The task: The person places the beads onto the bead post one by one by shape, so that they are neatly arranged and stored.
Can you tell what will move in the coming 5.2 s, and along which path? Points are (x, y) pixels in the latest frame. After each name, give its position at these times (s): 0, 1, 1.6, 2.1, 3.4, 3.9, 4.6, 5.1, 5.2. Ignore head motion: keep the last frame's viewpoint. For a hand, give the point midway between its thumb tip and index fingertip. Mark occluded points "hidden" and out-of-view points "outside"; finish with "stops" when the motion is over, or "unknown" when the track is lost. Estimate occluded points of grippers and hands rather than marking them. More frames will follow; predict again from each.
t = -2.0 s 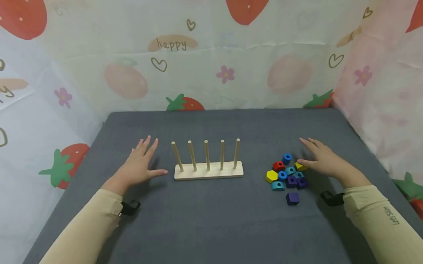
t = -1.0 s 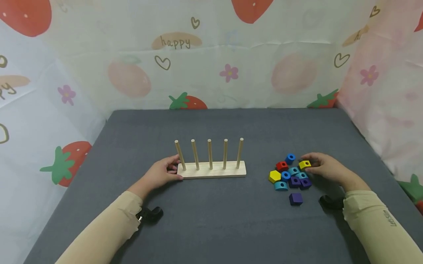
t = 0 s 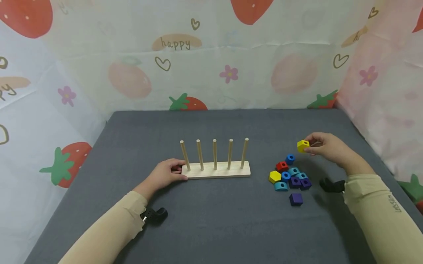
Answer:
yellow arch-shaped bead: (303, 146) (244, 118) (204, 126) (186, 135) (186, 147) (188, 156) (190, 166) stops
right hand: (293, 146) (241, 121) (203, 128) (186, 136) (188, 142) (189, 153) (193, 162) stops

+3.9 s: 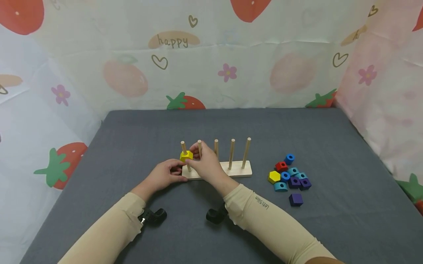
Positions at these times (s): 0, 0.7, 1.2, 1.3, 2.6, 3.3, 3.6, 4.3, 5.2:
yellow arch-shaped bead: (186, 156) (189, 166) stops
red hexagonal bead: (282, 166) (282, 166) (282, 166) (282, 166) (282, 166) (282, 166) (282, 166) (279, 167) (274, 152)
right hand: (187, 154) (191, 162) (192, 162) (192, 162) (214, 123) (262, 144) (264, 155) (272, 161) (267, 149)

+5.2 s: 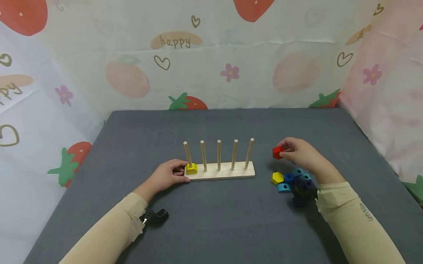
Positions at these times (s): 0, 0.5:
red hexagonal bead: (278, 153) (256, 124)
right hand: (271, 150) (251, 125)

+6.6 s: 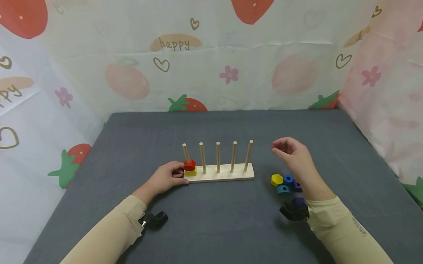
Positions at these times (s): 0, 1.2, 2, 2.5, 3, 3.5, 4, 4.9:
yellow hexagonal bead: (277, 180) (277, 180) (275, 171) (274, 145) (250, 123) (207, 128) (186, 137) (184, 147)
right hand: (265, 144) (267, 175) (268, 169) (266, 144) (243, 125) (205, 129) (185, 136) (185, 143)

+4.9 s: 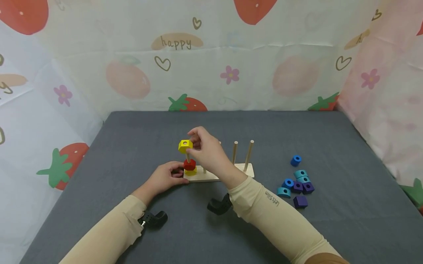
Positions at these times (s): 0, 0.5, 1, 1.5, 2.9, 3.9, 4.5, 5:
yellow hexagonal bead: (185, 147) (185, 147) (186, 150) (188, 159) stops
right hand: (186, 142) (189, 145) (189, 149) (191, 157) (200, 144) (260, 161) (279, 174) (279, 180)

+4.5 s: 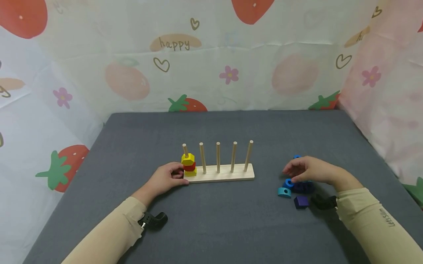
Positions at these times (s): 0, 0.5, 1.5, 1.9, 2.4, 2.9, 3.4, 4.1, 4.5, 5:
blue cylindrical bead: (288, 183) (288, 183) (282, 161) (276, 145) (248, 131) (217, 134) (202, 137) (200, 143) (201, 147) (203, 154)
right hand: (279, 174) (280, 180) (276, 159) (269, 144) (244, 133) (214, 135) (200, 138) (198, 146) (199, 148) (202, 151)

